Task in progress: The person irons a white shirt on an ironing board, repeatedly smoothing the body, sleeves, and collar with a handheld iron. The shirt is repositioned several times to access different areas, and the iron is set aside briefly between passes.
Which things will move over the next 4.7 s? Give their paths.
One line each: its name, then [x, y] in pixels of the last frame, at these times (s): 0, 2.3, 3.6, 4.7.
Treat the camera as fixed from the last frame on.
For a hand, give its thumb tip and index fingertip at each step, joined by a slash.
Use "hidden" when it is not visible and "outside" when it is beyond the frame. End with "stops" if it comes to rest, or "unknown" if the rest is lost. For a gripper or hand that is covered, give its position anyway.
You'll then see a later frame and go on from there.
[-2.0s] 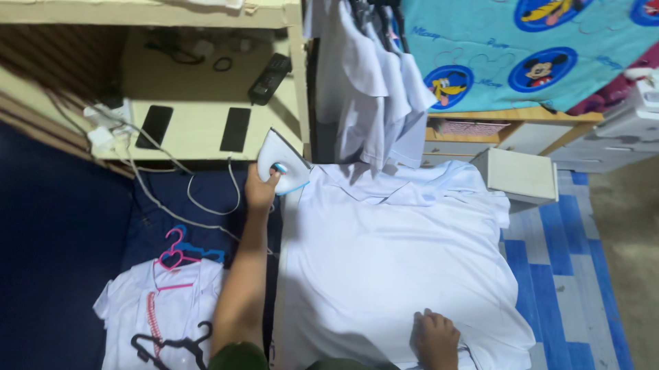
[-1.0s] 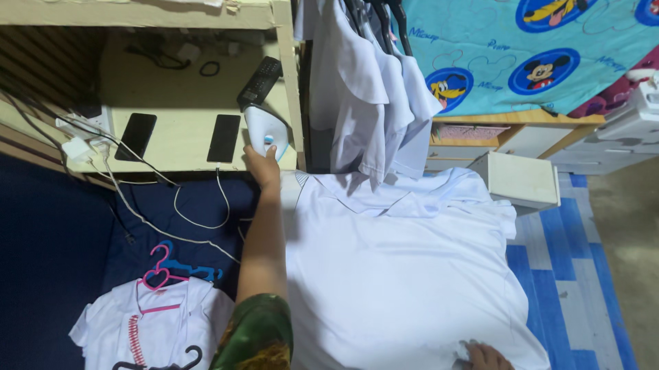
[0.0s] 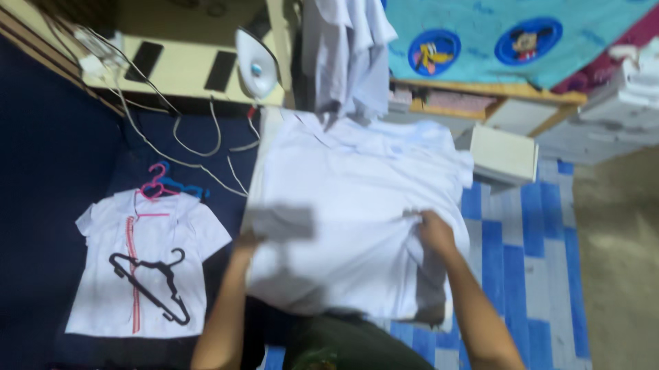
plain white shirt: [355, 216] [396, 128] [357, 204] [362, 207]
left hand: [271, 233]/[258, 226] [196, 63]/[199, 62] [245, 260]/[243, 265] [257, 127]/[240, 118]
right hand: [419, 226]/[420, 214] [600, 119]/[609, 106] [437, 288]/[434, 281] [364, 282]/[366, 266]

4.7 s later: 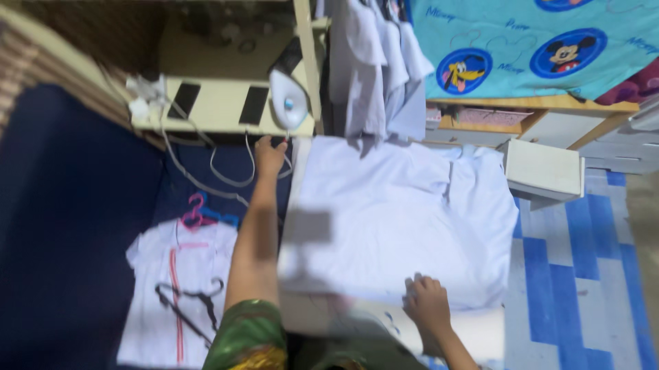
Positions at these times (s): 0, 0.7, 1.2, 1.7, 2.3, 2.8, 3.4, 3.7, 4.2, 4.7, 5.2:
white and blue clothes iron: [288, 100] [267, 113] [335, 227] [330, 229] [312, 242] [306, 243] [363, 233] [402, 224] [423, 216] [431, 226] [442, 241]
left hand: [284, 144]/[266, 136] [271, 128]/[258, 123] [349, 223]/[342, 215] [333, 215]/[325, 210] [306, 217]/[290, 212] [296, 214]/[281, 215] [363, 222]/[349, 214] [402, 216]/[390, 205] [428, 209]/[414, 199] [435, 223]/[423, 211] [445, 240]/[433, 227]
right hand: [408, 298]/[409, 281] [393, 283]/[396, 268] [378, 239]/[383, 220] [417, 249]/[431, 230] [443, 259]/[461, 242] [448, 264]/[466, 246] [451, 271]/[464, 252] [452, 275]/[466, 256] [450, 277]/[466, 258] [452, 277]/[465, 258] [473, 285]/[480, 272]

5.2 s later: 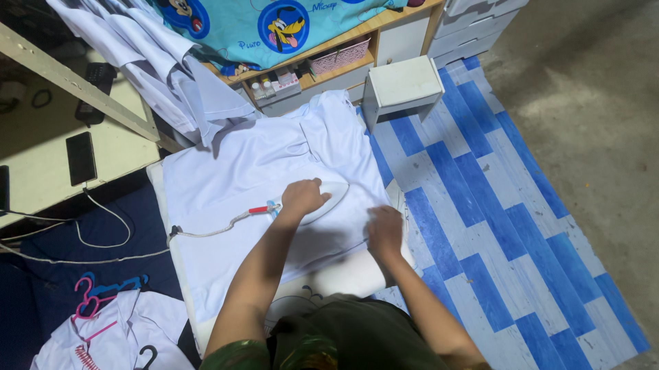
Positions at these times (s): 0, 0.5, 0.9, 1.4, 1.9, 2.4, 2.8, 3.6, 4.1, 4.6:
white and blue clothes iron: [316, 200] [328, 220] [324, 243] [302, 240] [270, 236] [261, 264] [253, 259] [205, 289] [190, 312] [267, 242]
left hand: [329, 196]/[318, 187] [341, 220]/[331, 209] [339, 246]/[330, 233] [314, 240]/[306, 228] [285, 231]/[276, 222] [272, 264]/[265, 251] [263, 255]/[253, 245] [212, 280]/[200, 276] [195, 304]/[182, 306] [276, 237]/[273, 217]
right hand: [371, 224]/[373, 210] [364, 238]/[373, 243] [350, 247]/[358, 247] [340, 254]/[348, 255] [342, 252]/[353, 256] [344, 252]/[355, 254] [333, 250]/[356, 254] [337, 249]/[358, 254] [339, 249]/[367, 253] [363, 243]/[390, 241]

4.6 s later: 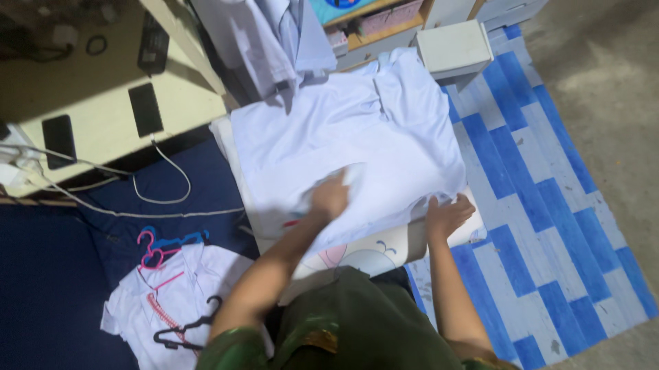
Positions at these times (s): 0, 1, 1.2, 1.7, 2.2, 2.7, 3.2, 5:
white and blue clothes iron: [337, 192] [330, 183] [314, 190] [294, 199] [274, 209] [276, 223] [280, 258] [256, 301]
left hand: [347, 187]/[342, 168] [324, 169]/[322, 154] [309, 175]/[303, 159] [291, 182]/[279, 168] [265, 194]/[251, 183] [264, 208]/[249, 197] [268, 245]/[251, 235] [250, 291]/[238, 292]
right hand: [429, 196]/[456, 194] [419, 171]/[420, 163] [422, 168]/[421, 160] [424, 165]/[424, 158] [426, 163]/[425, 156] [430, 161]/[430, 155] [433, 185]/[428, 182] [360, 242]/[359, 225]

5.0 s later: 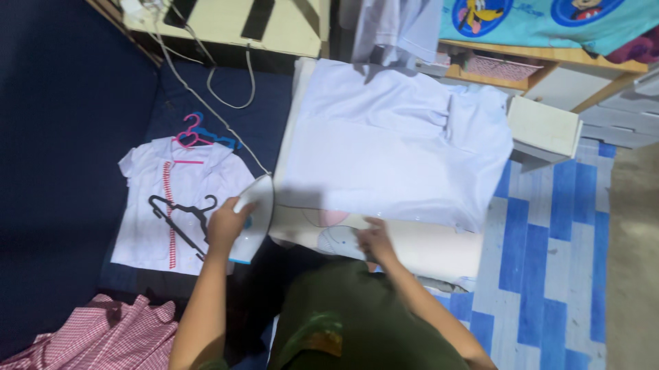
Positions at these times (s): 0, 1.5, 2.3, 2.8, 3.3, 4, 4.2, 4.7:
white and blue clothes iron: [252, 218] [257, 205] [312, 209] [293, 210] [274, 224] [373, 215] [375, 210] [366, 228]
plain white shirt: [391, 146] [391, 146] [391, 146] [391, 146] [391, 146] [391, 146] [391, 146] [404, 134]
left hand: [254, 206]/[243, 204] [268, 197]/[260, 190] [326, 206]/[320, 195] [307, 201]/[298, 197] [287, 210]/[278, 204] [382, 205]/[371, 191] [386, 198]/[373, 187] [376, 218]/[363, 204]
right hand: [361, 232]/[368, 220] [321, 205]/[323, 192] [366, 214]/[381, 199] [367, 212]/[385, 198] [391, 204]/[398, 190] [424, 213]/[434, 197] [430, 212]/[433, 204] [461, 193]/[461, 183]

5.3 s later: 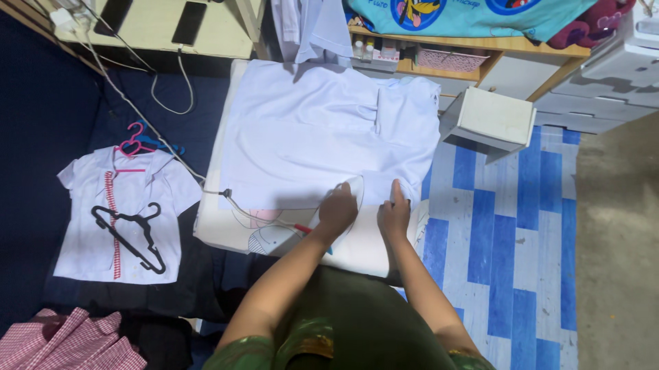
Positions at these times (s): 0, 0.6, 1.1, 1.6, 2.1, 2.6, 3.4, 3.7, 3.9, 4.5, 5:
white and blue clothes iron: [341, 209] [318, 225] [366, 217] [317, 240] [164, 240] [132, 216] [336, 230] [351, 217] [353, 218] [339, 236] [246, 165]
plain white shirt: [329, 139] [327, 141] [328, 144] [321, 148] [318, 143] [313, 143] [313, 138] [317, 140] [319, 138] [332, 145] [342, 142]
left hand: [352, 196]/[345, 188] [331, 213]/[322, 198] [380, 210]/[375, 203] [334, 241]/[333, 227] [158, 223]/[146, 212] [124, 202]/[121, 190] [347, 221]/[345, 212] [360, 204]/[352, 195] [363, 206]/[356, 195] [360, 226]/[345, 218] [240, 173]/[228, 165]
right hand: [388, 201]/[396, 179] [414, 201]/[419, 188] [412, 210]/[415, 191] [406, 207]/[413, 197] [277, 203]/[276, 199] [239, 200]/[241, 191] [387, 200]/[392, 205] [392, 204]/[395, 206] [393, 204]/[398, 207] [413, 185]/[429, 181] [413, 136]/[431, 130]

